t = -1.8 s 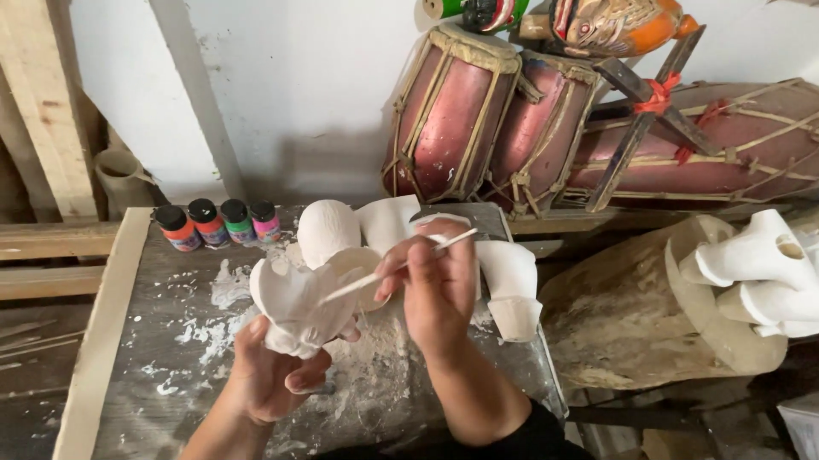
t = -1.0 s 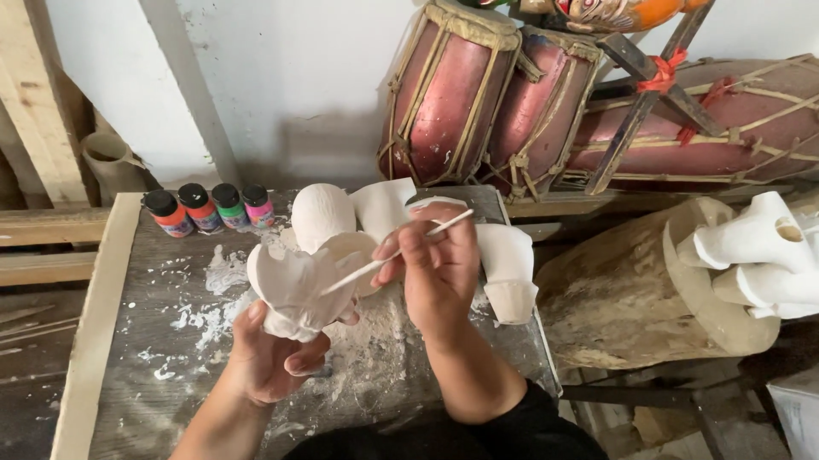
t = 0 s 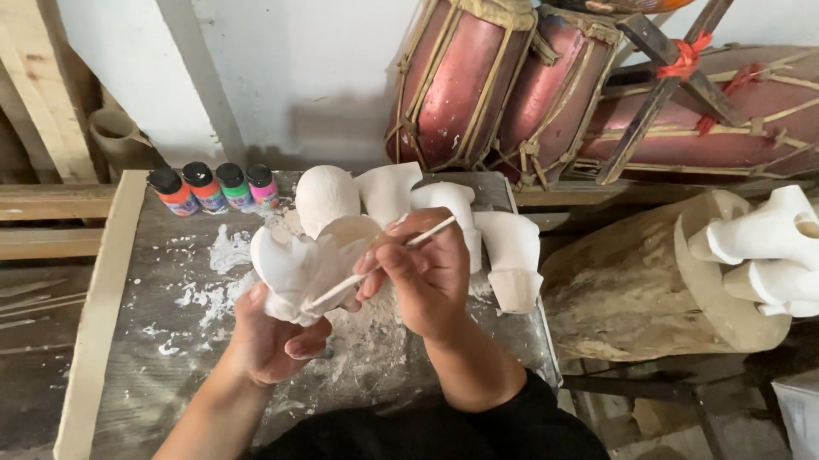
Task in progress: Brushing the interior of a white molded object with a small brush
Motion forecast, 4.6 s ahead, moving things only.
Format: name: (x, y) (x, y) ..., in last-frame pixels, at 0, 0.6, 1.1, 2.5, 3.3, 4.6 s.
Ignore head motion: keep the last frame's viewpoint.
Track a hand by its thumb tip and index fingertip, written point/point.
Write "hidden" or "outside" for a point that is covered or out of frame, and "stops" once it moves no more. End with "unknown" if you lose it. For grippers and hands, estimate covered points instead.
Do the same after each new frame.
thin white paintbrush: (381, 263) (395, 242) (410, 247) (393, 249) (365, 261) (389, 253)
left hand: (264, 286)/(335, 265) (258, 284)/(329, 277) (261, 285)/(332, 282) (259, 292)/(334, 292) (255, 285)/(323, 288) (256, 290)/(327, 289)
right hand: (390, 249)/(396, 234) (406, 236)/(420, 219) (429, 236)/(440, 220) (410, 237)/(424, 224) (377, 247)/(397, 236) (392, 234)/(416, 237)

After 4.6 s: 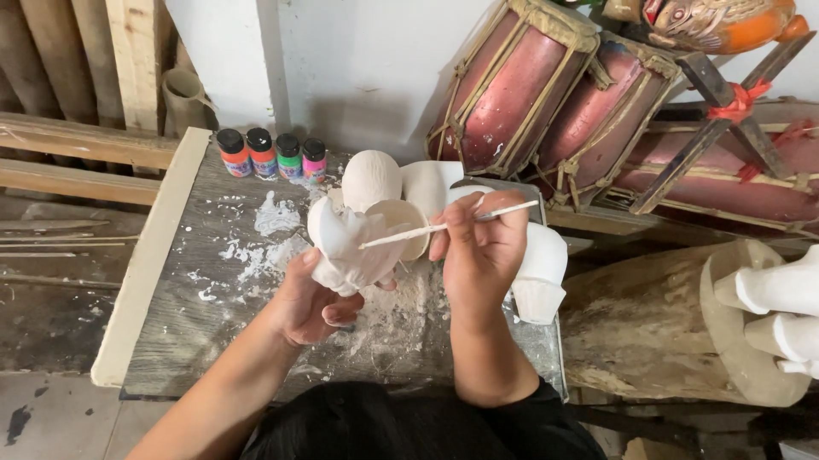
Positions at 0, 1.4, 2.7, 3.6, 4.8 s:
thin white paintbrush: (448, 225) (427, 234) (432, 237) (439, 230) (465, 216)
right hand: (455, 208)/(475, 215) (431, 214)/(454, 218) (428, 228)/(446, 225) (435, 222)/(457, 222) (462, 209)/(484, 209)

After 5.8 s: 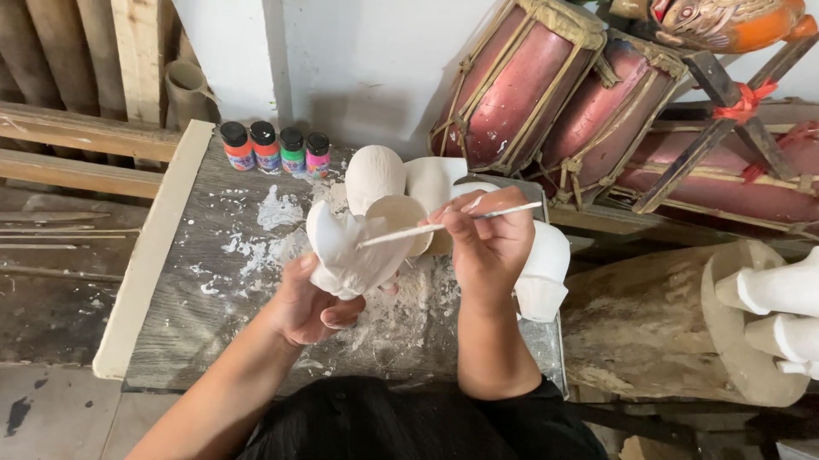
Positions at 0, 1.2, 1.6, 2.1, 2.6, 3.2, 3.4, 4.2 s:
thin white paintbrush: (449, 224) (474, 196) (408, 193) (431, 188) (481, 179) (430, 224) (454, 217) (458, 209)
left hand: (307, 248)/(377, 255) (298, 246)/(371, 259) (308, 246)/(374, 257) (312, 253)/(372, 258) (313, 249)/(378, 255) (316, 257)/(377, 262) stops
right hand: (450, 214)/(472, 215) (467, 186)/(487, 191) (400, 180)/(406, 186) (429, 180)/(429, 184) (518, 169)/(500, 175) (480, 209)/(456, 217) (502, 206)/(478, 212) (505, 198)/(481, 205)

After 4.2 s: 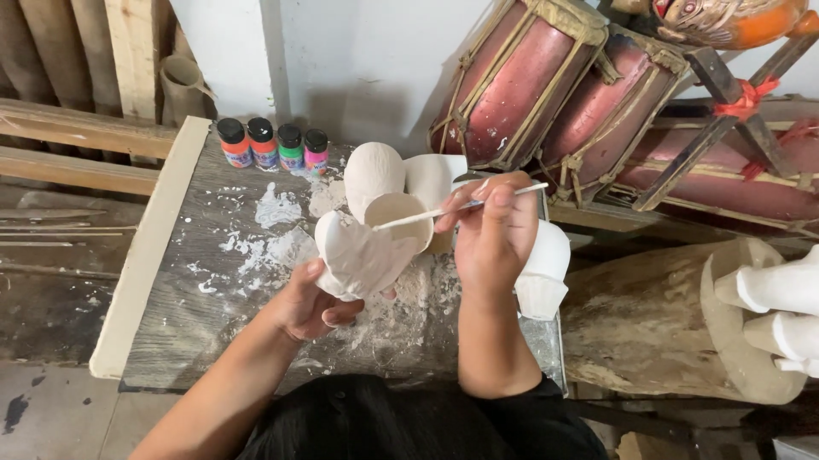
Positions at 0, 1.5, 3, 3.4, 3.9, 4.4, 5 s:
thin white paintbrush: (459, 207) (438, 209) (443, 213) (442, 209) (435, 215) (445, 222) (446, 267)
left hand: (319, 260)/(381, 257) (326, 265)/(385, 272) (328, 268)/(385, 279) (324, 266)/(386, 275) (323, 265)/(383, 281) (325, 267)/(386, 280) (330, 275)/(380, 282)
right hand: (508, 196)/(483, 202) (489, 200)/(465, 206) (468, 202)/(469, 197) (469, 195)/(470, 194) (460, 193)/(460, 190) (460, 207)/(466, 206) (441, 268)/(449, 264)

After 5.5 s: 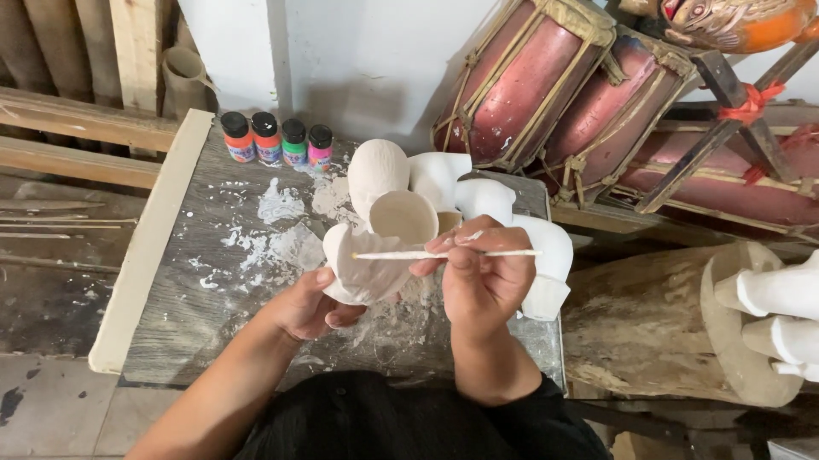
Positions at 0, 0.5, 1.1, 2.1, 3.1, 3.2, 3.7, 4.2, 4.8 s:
white carved puppet head: (369, 264) (361, 257) (300, 220) (351, 198) (410, 198) (410, 204) (412, 203) (392, 205) (399, 207)
thin white paintbrush: (447, 254) (476, 224) (411, 202) (416, 214) (564, 171) (550, 168) (544, 204) (531, 204) (494, 206)
left hand: (328, 273)/(380, 281) (324, 266)/(375, 272) (333, 251)/(266, 203) (373, 231)/(333, 133) (420, 246)/(404, 143) (421, 249)/(406, 148) (426, 249)/(406, 149) (393, 257)/(398, 145) (403, 253)/(406, 146)
right hand: (459, 249)/(462, 243) (485, 214)/(487, 214) (395, 212)/(393, 206) (398, 227)/(412, 234) (608, 165)/(593, 162) (579, 171)/(581, 155) (580, 201)/(589, 197) (569, 182)/(565, 171) (526, 177)/(521, 173)

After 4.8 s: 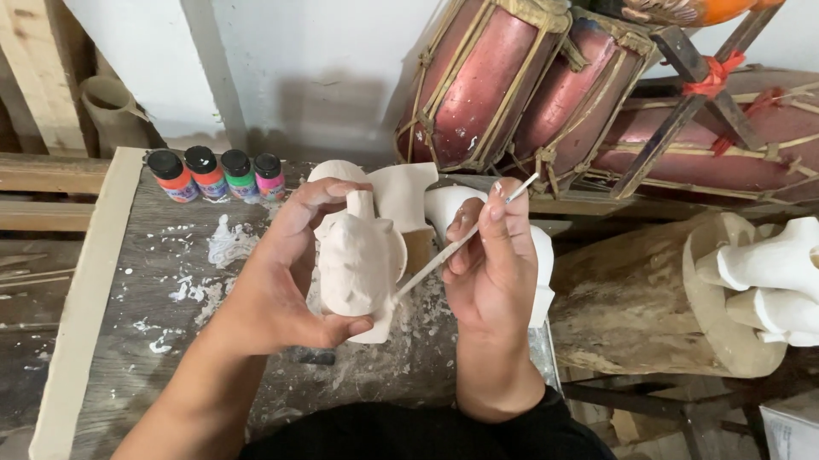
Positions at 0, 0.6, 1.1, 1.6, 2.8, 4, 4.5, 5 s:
white carved puppet head: (357, 264) (370, 261) (376, 249) (378, 250) (382, 259) (377, 248) stops
thin white paintbrush: (466, 238) (509, 237) (507, 244) (516, 249) (520, 244) (519, 268) (500, 273) (500, 286)
left hand: (368, 317)/(356, 193) (379, 312)/(359, 194) (398, 291)/(364, 197) (402, 292)/(357, 203) (399, 318)/(370, 203) (398, 291)/(368, 193) (392, 289)/(370, 189) (392, 283)/(370, 188)
right hand: (497, 204)/(492, 197) (551, 227)/(555, 215) (550, 232)/(554, 226) (547, 232)/(551, 226) (548, 220)/(555, 213) (537, 258)/(549, 242) (496, 270)/(513, 254) (496, 276)/(510, 264)

